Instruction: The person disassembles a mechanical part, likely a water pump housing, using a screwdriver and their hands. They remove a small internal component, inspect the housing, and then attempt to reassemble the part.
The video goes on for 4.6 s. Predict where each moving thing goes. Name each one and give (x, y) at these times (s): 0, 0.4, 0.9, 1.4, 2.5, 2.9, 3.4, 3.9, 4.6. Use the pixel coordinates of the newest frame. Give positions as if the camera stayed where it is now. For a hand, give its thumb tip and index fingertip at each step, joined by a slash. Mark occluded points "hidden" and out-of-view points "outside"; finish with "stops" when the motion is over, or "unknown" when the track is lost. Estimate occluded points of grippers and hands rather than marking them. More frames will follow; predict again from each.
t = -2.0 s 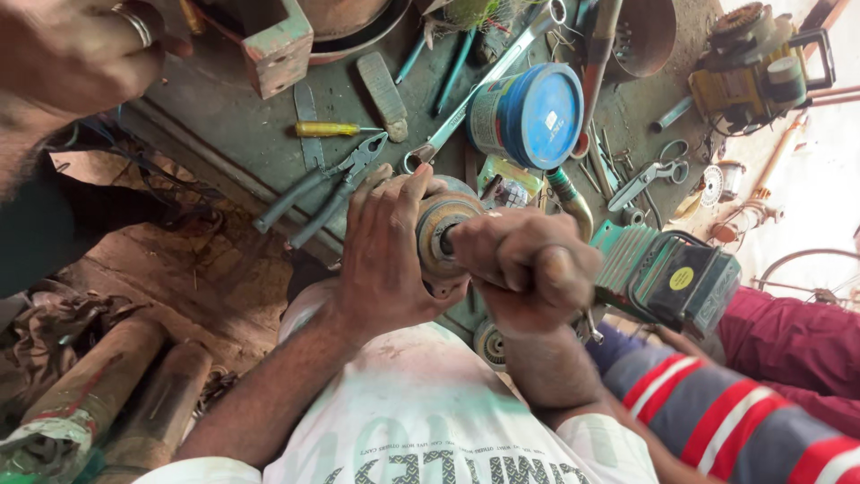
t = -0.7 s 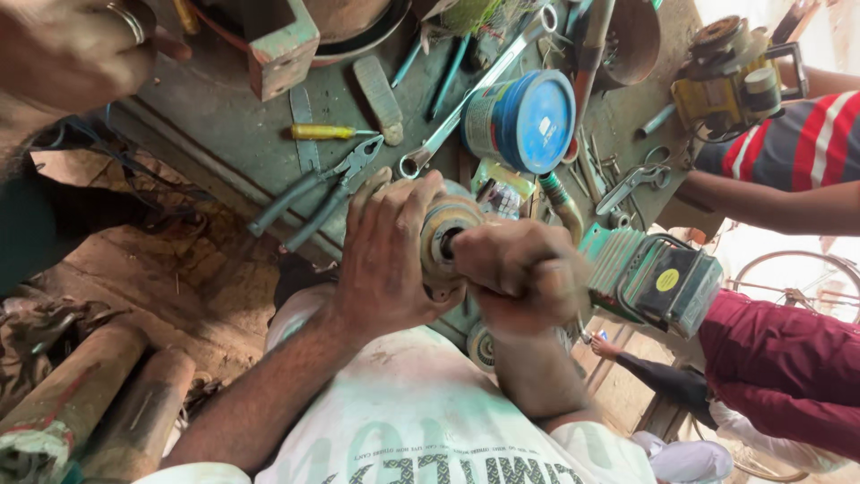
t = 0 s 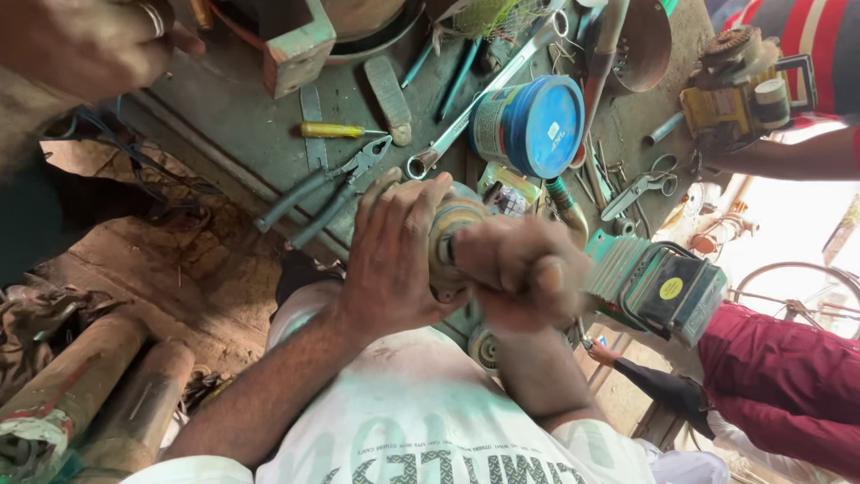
rusty pump housing with long bolts: (451, 245) (441, 237) (377, 200) (230, 198) (366, 277) (417, 343) (441, 362) (454, 400) (622, 463)
slim metal screwdriver: (457, 249) (564, 253) (488, 227) hidden (508, 292) hidden hidden hidden hidden
left hand: (477, 279)/(435, 176) (463, 259)/(430, 189) (402, 236)/(353, 147) (258, 234)/(132, 166) (321, 326)/(345, 189) (374, 405)/(414, 237) (422, 456)/(470, 270) outside/(511, 341) outside/(599, 458)
right hand: (560, 269)/(518, 278) (647, 243)/(622, 255) (467, 235)/(490, 210) (426, 202)/(437, 180) (507, 240)/(517, 235) (477, 355)/(470, 340) (471, 380)/(478, 369) (454, 406)/(476, 389) outside/(641, 465)

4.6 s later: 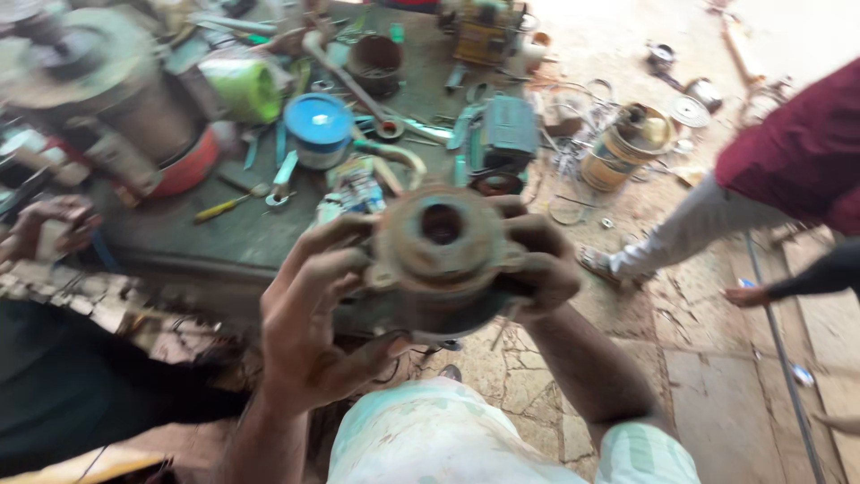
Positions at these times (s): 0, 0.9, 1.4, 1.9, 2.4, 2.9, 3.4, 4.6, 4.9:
rusty pump housing with long bolts: (441, 255) (342, 265) (306, 269) (300, 277) (304, 273) (309, 281) (305, 287) (196, 335) (148, 329)
left hand: (403, 337)/(378, 249) (335, 359)/(326, 285) (293, 388)/(279, 306) (287, 397)/(258, 314) (293, 376)/(249, 313) (291, 382)/(251, 315) (288, 407)/(235, 329) (203, 430)/(139, 392) (151, 411)/(52, 396)
right hand: (497, 303)/(496, 258) (399, 308)/(396, 272) (368, 318)/(369, 270) (375, 336)/(375, 273) (387, 336)/(371, 297) (387, 342)/(365, 295) (398, 328)/(349, 330) (315, 221)/(349, 178) (315, 229)/(352, 187)

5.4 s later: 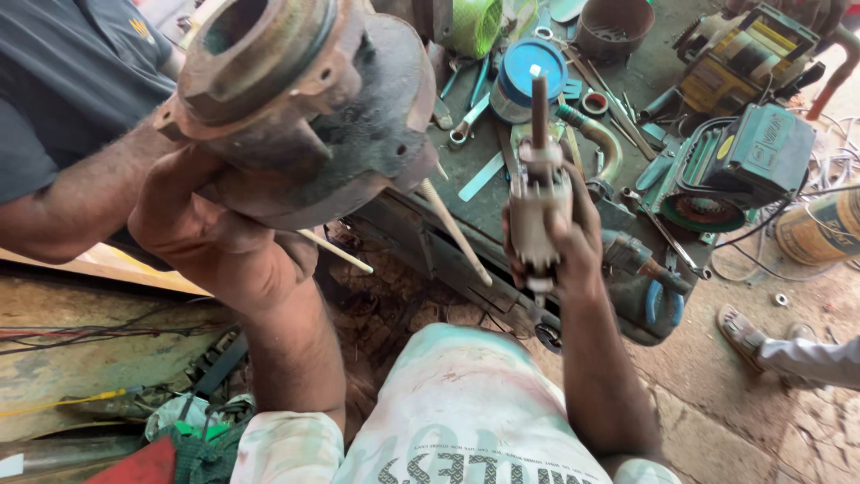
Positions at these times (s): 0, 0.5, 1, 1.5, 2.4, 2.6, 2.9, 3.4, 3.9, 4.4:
rusty pump housing with long bolts: (302, 108) (365, 170) (410, 233) (406, 250) (407, 256) (393, 289) (382, 280) (379, 285) (375, 288) (362, 278)
metal rotor with shaft: (540, 215) (505, 267) (509, 307) (515, 309) (525, 315) (506, 336) (514, 329) (519, 329) (513, 328) (485, 310)
left hand: (211, 222)/(231, 136) (301, 282)/(296, 197) (313, 342)/(332, 247) (314, 322)/(340, 250) (328, 320)/(335, 230) (325, 295)/(329, 237) (317, 283)/(324, 243) (312, 284)/(325, 258) (287, 374)/(310, 262) (304, 393)/(300, 240)
right hand: (554, 222)/(536, 167) (510, 307)/(476, 212) (497, 330)/(461, 270) (496, 340)/(460, 273) (511, 360)/(474, 276) (505, 383)/(458, 294) (492, 383)/(472, 272) (524, 380)/(465, 291) (506, 378)/(471, 277) (472, 338)/(471, 254)

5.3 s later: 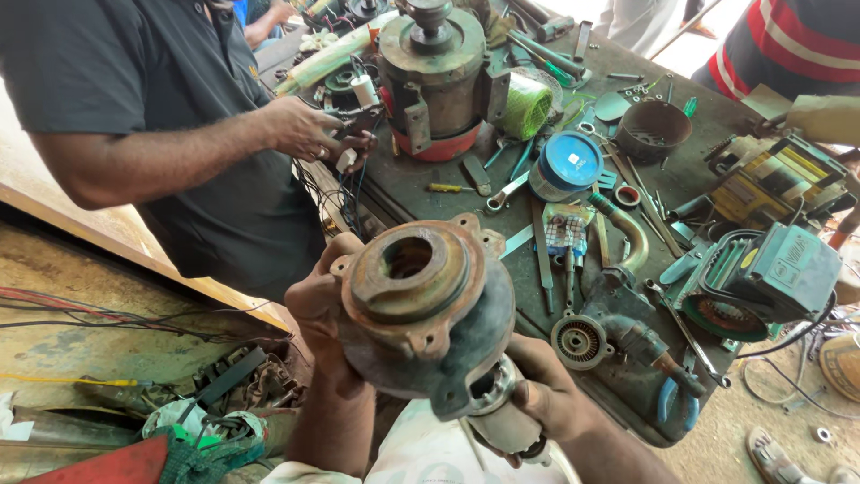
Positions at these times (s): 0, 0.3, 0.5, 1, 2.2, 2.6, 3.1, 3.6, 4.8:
rusty pump housing with long bolts: (422, 307) (429, 316) (427, 322) (423, 315) (500, 307) (523, 310) (515, 308) (550, 332) (539, 305)
metal rotor with shaft: (503, 410) (509, 418) (511, 418) (513, 400) (553, 395) (569, 391) (572, 399) (589, 420) (617, 427)
left hand: (354, 395)/(374, 278) (363, 412)/(381, 293) (388, 399)/(366, 296) (369, 406)/(370, 281) (457, 387)/(450, 288) (487, 392)/(473, 291) (490, 361)/(477, 296) (502, 374)/(493, 309) (439, 330)/(430, 258)
right hand: (530, 394)/(461, 358) (537, 397)/(473, 366) (530, 414)/(473, 359) (505, 435)/(480, 352) (520, 417)/(530, 350) (538, 407)/(557, 340) (570, 430)/(553, 350) (578, 449)/(556, 372) (590, 450)/(583, 370)

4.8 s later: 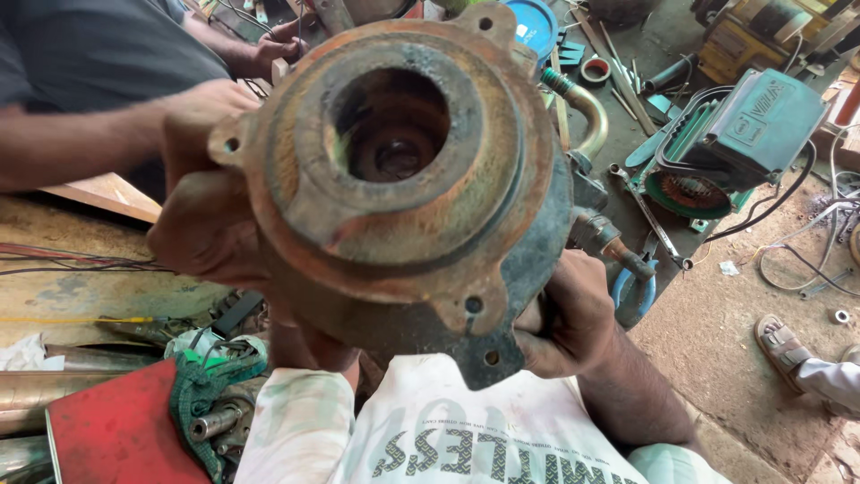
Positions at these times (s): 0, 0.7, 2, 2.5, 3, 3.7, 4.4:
rusty pump housing with long bolts: (400, 188) (423, 231) (455, 267) (401, 243) (385, 250) (368, 318) (367, 275)
metal rotor with shaft: (529, 317) hidden (469, 231) hidden hidden hidden hidden
left hand: (244, 223)/(258, 145) (303, 225)/(300, 150) (324, 234)/(335, 192) (239, 209)/(259, 171) (228, 213)/(244, 172) (178, 180)/(199, 138) (176, 222)/(187, 168)
right hand: (497, 342)/(500, 263) (486, 363)/(495, 286) (477, 326)/(485, 268) (443, 319)/(450, 264) (449, 344)/(450, 293) (442, 354)/(444, 292) (440, 361)/(446, 292)

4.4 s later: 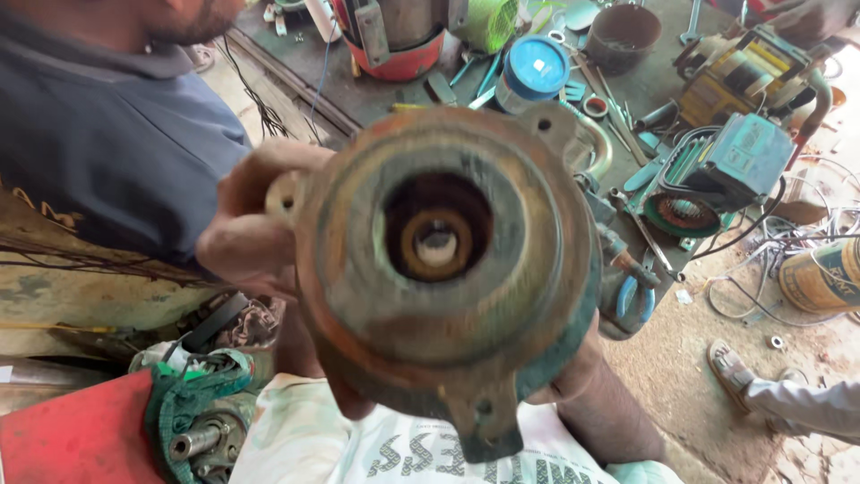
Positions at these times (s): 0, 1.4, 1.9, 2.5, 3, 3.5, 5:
rusty pump housing with long bolts: (443, 262) (416, 258) (425, 247) (452, 257) (454, 250) (453, 227) (508, 171)
left hand: (282, 198)/(279, 151) (191, 128)/(186, 66) (151, 52)/outside (103, 30)/outside (153, 65)/outside (248, 116)/(211, 27) (455, 280)/(487, 112)
right hand: (492, 351)/(494, 288) (486, 387)/(489, 313) (489, 375)/(495, 299) (482, 317)/(498, 248) (483, 323)/(501, 248) (509, 364)/(500, 294) (547, 308)/(504, 276)

